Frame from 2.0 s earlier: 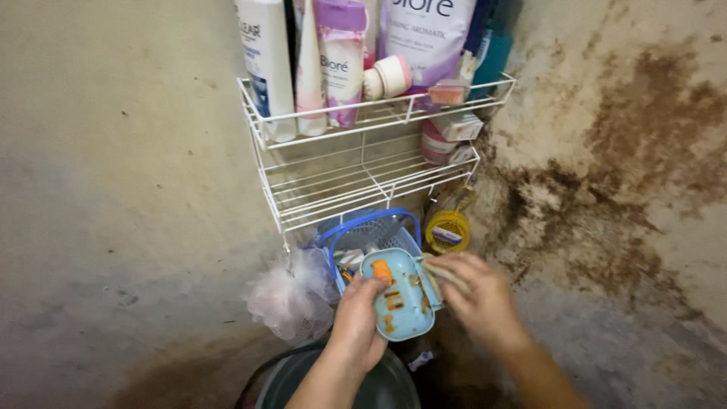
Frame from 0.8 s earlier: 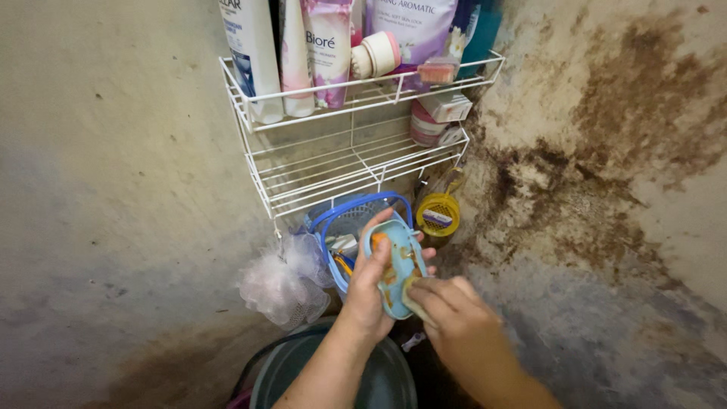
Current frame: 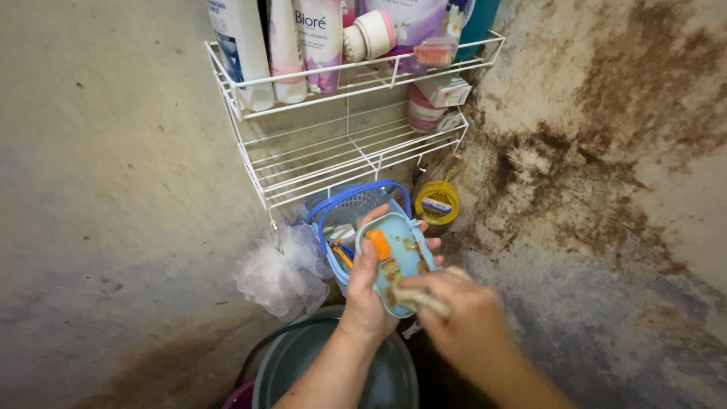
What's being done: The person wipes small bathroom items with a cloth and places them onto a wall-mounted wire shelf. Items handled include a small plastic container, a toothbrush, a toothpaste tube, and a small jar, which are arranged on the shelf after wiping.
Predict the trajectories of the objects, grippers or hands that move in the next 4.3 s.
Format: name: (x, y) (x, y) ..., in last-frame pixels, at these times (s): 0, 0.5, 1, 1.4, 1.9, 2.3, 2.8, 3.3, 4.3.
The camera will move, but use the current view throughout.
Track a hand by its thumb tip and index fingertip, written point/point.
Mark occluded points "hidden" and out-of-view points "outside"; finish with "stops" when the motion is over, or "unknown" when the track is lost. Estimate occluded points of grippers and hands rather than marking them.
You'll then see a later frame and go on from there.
light blue soap dish with orange soap: (395, 264) (406, 261) (409, 264) (434, 275) (423, 262) (413, 256) (398, 243) (389, 241) (410, 216)
yellow-green cloth: (420, 300) (421, 286) (477, 261) (467, 220) (449, 236) (436, 279) (473, 257) (457, 269) (460, 250)
left hand: (360, 238)/(388, 205) (353, 236)/(404, 207) (377, 222)/(413, 207) (416, 240)/(469, 251) (408, 238)/(444, 239) (401, 235)/(436, 228) (371, 222)/(379, 203) (364, 225)/(368, 207) (397, 229)/(369, 205)
right hand: (419, 307)/(404, 285) (413, 290)/(407, 267) (473, 260)/(470, 231) (450, 229)/(448, 210) (448, 239)/(447, 221) (433, 278)/(432, 267) (454, 262)/(458, 241) (442, 267)/(448, 249) (455, 241)/(463, 223)

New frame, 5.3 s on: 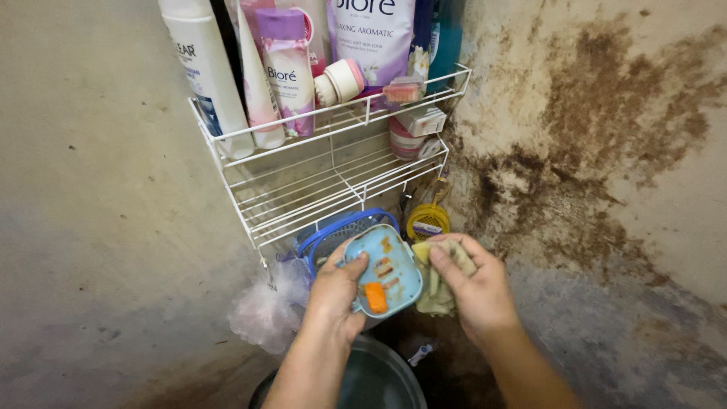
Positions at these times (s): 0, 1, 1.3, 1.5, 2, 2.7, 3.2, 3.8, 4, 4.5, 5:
light blue soap dish with orange soap: (384, 270) (387, 261) (388, 259) (392, 263) (426, 297) (422, 288) (422, 278) (416, 258) (416, 254) (421, 265) (417, 257)
yellow-green cloth: (442, 276) (445, 288) (452, 292) (445, 291) (463, 275) (461, 287) (462, 275) (438, 288) (420, 314) (469, 252) (464, 252)
left hand: (366, 252)/(372, 235) (370, 257)/(363, 237) (370, 258)/(361, 240) (373, 263)/(353, 250) (435, 346)/(412, 246) (442, 281)/(417, 268) (431, 242)/(433, 264) (413, 228)/(429, 249) (411, 226)/(426, 253) (411, 231)/(435, 252) (402, 220)/(430, 240)
right hand: (432, 252)/(429, 244) (429, 272)/(437, 264) (433, 277)/(439, 270) (429, 275)/(448, 263) (442, 268)/(446, 254) (459, 274)/(458, 254) (452, 266)/(455, 242) (434, 283)/(431, 257) (417, 310)/(414, 284) (455, 246)/(454, 225) (456, 244)/(455, 225)

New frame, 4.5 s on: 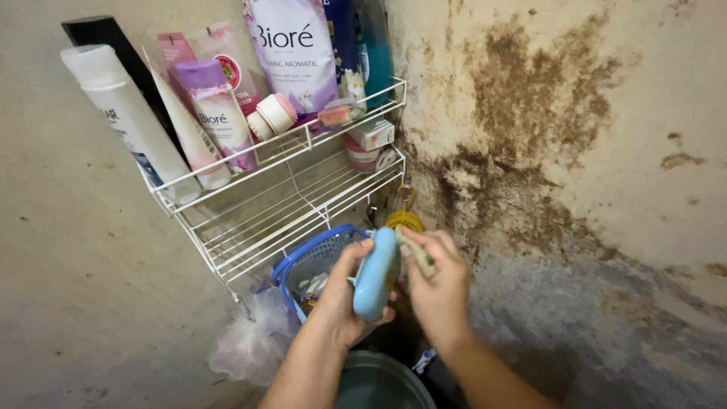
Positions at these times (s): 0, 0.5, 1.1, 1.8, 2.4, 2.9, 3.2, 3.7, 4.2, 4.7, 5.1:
light blue soap dish with orange soap: (376, 274) (370, 268) (370, 253) (297, 202) (285, 198) (286, 203) (285, 203) (298, 209) stops
yellow-green cloth: (418, 256) (414, 256) (404, 301) (438, 296) (451, 294) (461, 297) (462, 293) (466, 296) (461, 307) (428, 320) (430, 323)
left hand: (364, 243)/(394, 259) (352, 234)/(387, 248) (381, 242)/(344, 255) (274, 205)/(269, 198) (269, 206)/(266, 202) (267, 212)/(260, 208) (275, 218)/(263, 209) (279, 227)/(262, 212) (331, 267)/(326, 257) (339, 286)/(347, 282) (347, 287)/(348, 286)
right hand: (404, 251)/(400, 232) (406, 250)/(402, 231) (385, 290)/(399, 263) (439, 266)/(429, 258) (450, 265)/(439, 256) (457, 268)/(451, 262) (456, 266)/(452, 261) (461, 270)/(458, 266) (459, 269)/(447, 270) (411, 288)/(403, 294) (410, 294)/(405, 297)

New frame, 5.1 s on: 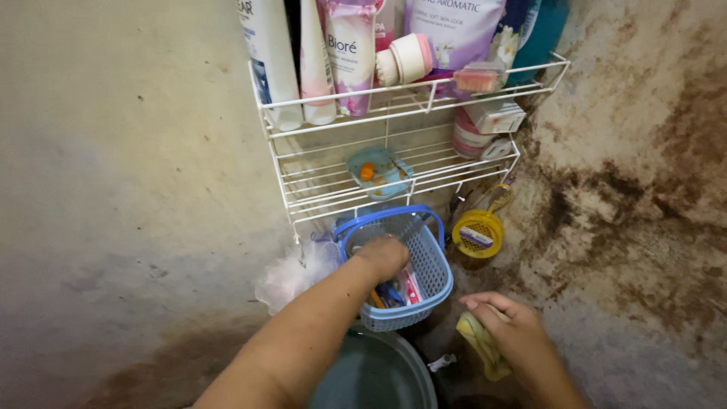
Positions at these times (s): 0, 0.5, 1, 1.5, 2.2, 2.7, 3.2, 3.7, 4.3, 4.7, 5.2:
yellow-green cloth: (483, 343) (470, 345) (462, 348) (470, 356) (510, 310) (481, 313) (532, 347) (543, 351) (722, 354) (602, 313) (601, 356)
clear plastic cup: (395, 232) (398, 242) (397, 245) (402, 250) (427, 262) (486, 325) (560, 340) (577, 357) (536, 306) (553, 323) (643, 364)
left hand: (398, 267)/(398, 265) (387, 274)/(403, 266) (389, 290)/(411, 300) (393, 273)/(410, 267) (409, 265)/(400, 259) (451, 278)/(474, 276) (548, 297)/(551, 274) (546, 327)/(561, 293) (507, 246)/(536, 279) (552, 258)/(567, 294) (625, 324)/(616, 272)
right hand: (472, 304)/(462, 305) (459, 312)/(452, 310) (450, 318)/(443, 316) (458, 324)/(451, 323) (525, 305)/(544, 279) (487, 333)/(486, 306) (531, 355)/(517, 318) (577, 356)/(553, 325) (702, 378)/outside (589, 358)/(572, 315) (637, 350)/(594, 323)

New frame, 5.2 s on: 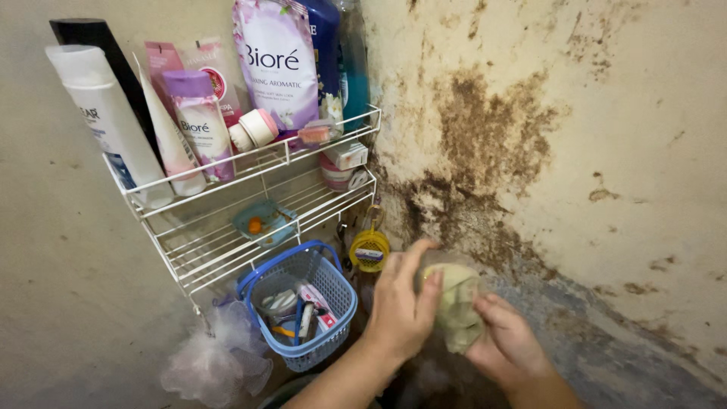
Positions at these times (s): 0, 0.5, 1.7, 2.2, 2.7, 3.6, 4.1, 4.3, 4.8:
yellow-green cloth: (454, 303) (471, 308) (447, 281) (419, 279) (430, 269) (467, 278) (470, 273) (452, 287) (412, 299)
clear plastic cup: (445, 289) (435, 298) (423, 284) (406, 284) (398, 284) (412, 279) (427, 280) (395, 281) (406, 295)
left hand: (438, 269)/(430, 239) (397, 266)/(427, 280) (430, 307)/(431, 296) (412, 292)/(418, 280) (379, 264)/(392, 264) (372, 262)/(381, 277) (397, 279)/(407, 286) (383, 268)/(385, 262) (368, 272)/(412, 272)
right hand: (470, 289)/(444, 283) (477, 295)/(457, 287) (435, 272)/(431, 253) (417, 277)/(417, 254) (425, 277)/(423, 244) (470, 280)/(462, 247) (463, 267)/(455, 249) (462, 283)/(447, 265) (416, 307)/(408, 286)

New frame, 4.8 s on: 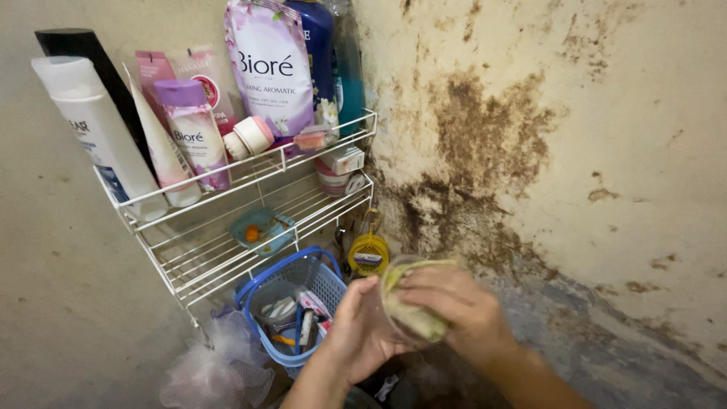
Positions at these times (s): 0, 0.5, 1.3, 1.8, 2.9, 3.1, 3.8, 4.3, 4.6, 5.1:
yellow-green cloth: (416, 304) (434, 307) (503, 299) (517, 294) (442, 274) (463, 275) (424, 259) (456, 285) (452, 260) (463, 277)
clear plastic cup: (409, 300) (422, 299) (477, 283) (441, 287) (425, 282) (421, 269) (406, 282) (409, 285) (421, 299) (386, 296)
left hand: (370, 279)/(414, 277) (424, 301)/(409, 253) (421, 296)/(418, 295) (419, 284)/(427, 287) (428, 305)/(434, 299) (415, 288)/(420, 284) (384, 273)/(396, 263) (370, 288)/(385, 284) (378, 276)/(402, 271) (343, 274)/(371, 265)
right hand: (420, 312)/(411, 292) (424, 312)/(415, 296) (524, 291)/(501, 276) (538, 283)/(519, 284) (443, 276)/(437, 251) (468, 257)/(448, 258) (408, 301)/(403, 270) (468, 293)/(449, 258) (467, 252)/(446, 243) (473, 272)/(463, 242)

